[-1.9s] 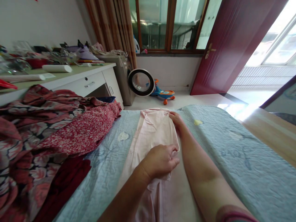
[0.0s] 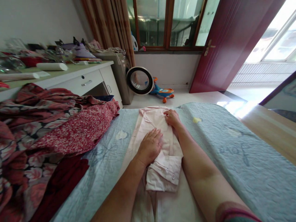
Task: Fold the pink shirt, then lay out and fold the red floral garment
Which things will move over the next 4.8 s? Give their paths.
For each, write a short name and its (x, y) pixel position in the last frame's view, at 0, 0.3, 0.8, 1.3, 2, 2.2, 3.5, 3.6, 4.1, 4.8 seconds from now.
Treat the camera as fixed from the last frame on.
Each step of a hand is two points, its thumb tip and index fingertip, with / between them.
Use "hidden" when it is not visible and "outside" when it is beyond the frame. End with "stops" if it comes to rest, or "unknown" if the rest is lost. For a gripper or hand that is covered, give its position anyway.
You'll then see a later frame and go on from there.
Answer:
pale pink shirt: (158, 155) (158, 158) (158, 163) (158, 170) (160, 182) (161, 188) (159, 179) (164, 184) (163, 178) (160, 172)
left hand: (161, 143)/(163, 134) (166, 152)/(164, 137) (169, 157)/(165, 138) (168, 151)/(165, 138) (169, 153)/(165, 139) (169, 153)/(167, 142) (180, 219)/(175, 198) (167, 184)/(167, 167) (163, 163)/(160, 152) (162, 150)/(156, 137)
right hand: (166, 116)/(164, 114) (167, 116)/(165, 114) (172, 126)/(169, 122) (176, 178)/(178, 162) outside outside (183, 180)/(181, 177) (176, 167)/(170, 157) (166, 146)/(169, 138) (158, 124)/(161, 118)

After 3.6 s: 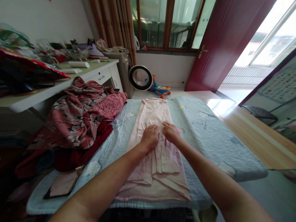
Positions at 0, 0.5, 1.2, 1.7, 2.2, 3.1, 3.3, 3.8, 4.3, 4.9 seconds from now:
pale pink shirt: (157, 136) (157, 136) (156, 135) (156, 134) (155, 135) (149, 134) (149, 133) (150, 131) stops
left hand: (159, 133)/(159, 128) (157, 127)/(156, 123) (157, 122)/(154, 116) (158, 124)/(155, 116) (158, 124)/(155, 116) (142, 118)/(142, 115) (143, 112)/(144, 110) (146, 103)/(145, 102) (147, 105)/(147, 104) unknown
right hand: (164, 128)/(162, 125) (160, 120)/(162, 117) (155, 109)/(157, 105) (156, 106)/(160, 104) (160, 104)/(161, 102) (144, 112)/(144, 109) stops

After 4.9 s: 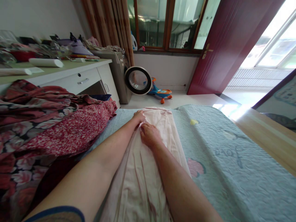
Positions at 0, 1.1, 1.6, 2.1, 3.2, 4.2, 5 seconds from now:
pale pink shirt: (149, 162) (149, 167) (154, 184) (156, 181) (155, 199) (152, 213) outside
right hand: (141, 131)/(140, 129) (148, 129)/(145, 128) (157, 144)/(153, 136) outside/(161, 201) outside outside unknown

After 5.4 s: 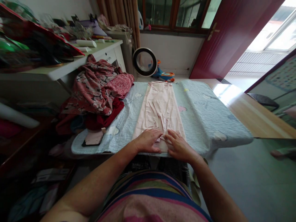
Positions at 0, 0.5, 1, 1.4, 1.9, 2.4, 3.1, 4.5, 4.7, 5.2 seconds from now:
left hand: (161, 152)/(163, 138) (160, 154)/(164, 136) (157, 148)/(163, 137) (156, 150)/(160, 143) (156, 144)/(160, 141) (157, 136)/(158, 138) (151, 142)/(159, 137) (158, 149)/(159, 148) (158, 152)/(160, 151) (160, 141)/(164, 135)
right hand: (171, 151)/(164, 137) (170, 147)/(166, 147) (170, 141)/(168, 139) (168, 150)/(164, 144) (168, 138)/(164, 141) (166, 137)/(166, 141) (165, 141)/(160, 142) (162, 145)/(162, 147) (167, 136)/(164, 137) (164, 138)/(163, 132)

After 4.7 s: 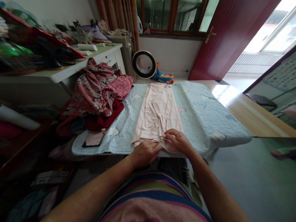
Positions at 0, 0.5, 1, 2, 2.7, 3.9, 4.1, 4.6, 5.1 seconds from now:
left hand: (158, 152)/(160, 151) (160, 141)/(163, 135) (163, 146)/(164, 131) (162, 129)/(165, 123) (160, 148)/(164, 135) (154, 145)/(161, 138) (154, 139)/(157, 137) (160, 150)/(159, 151) (161, 149)/(163, 148)
right hand: (166, 136)/(163, 137) (164, 138)/(163, 132) (164, 145)/(163, 132) (162, 132)/(162, 122) (171, 161)/(168, 142) (163, 148)/(159, 144) (162, 141)/(160, 144) (163, 139)/(162, 140) (176, 146)/(175, 147)

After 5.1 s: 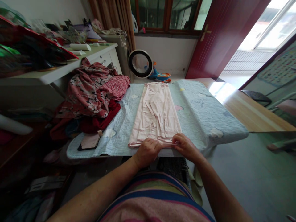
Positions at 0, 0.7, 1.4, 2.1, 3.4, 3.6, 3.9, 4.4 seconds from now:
left hand: (159, 149)/(161, 147) (159, 152)/(159, 153) (160, 155)/(160, 155) (159, 152)/(159, 153) (135, 141)/(141, 137) (127, 136)/(137, 129) (132, 136)/(141, 129) (137, 134)/(145, 131)
right hand: (174, 145)/(173, 146) (186, 150)/(186, 153) (171, 154)/(169, 153) (167, 151)/(165, 154) (188, 151)/(180, 144) (192, 146)/(180, 140) (186, 136)/(178, 132) (180, 134)/(172, 133)

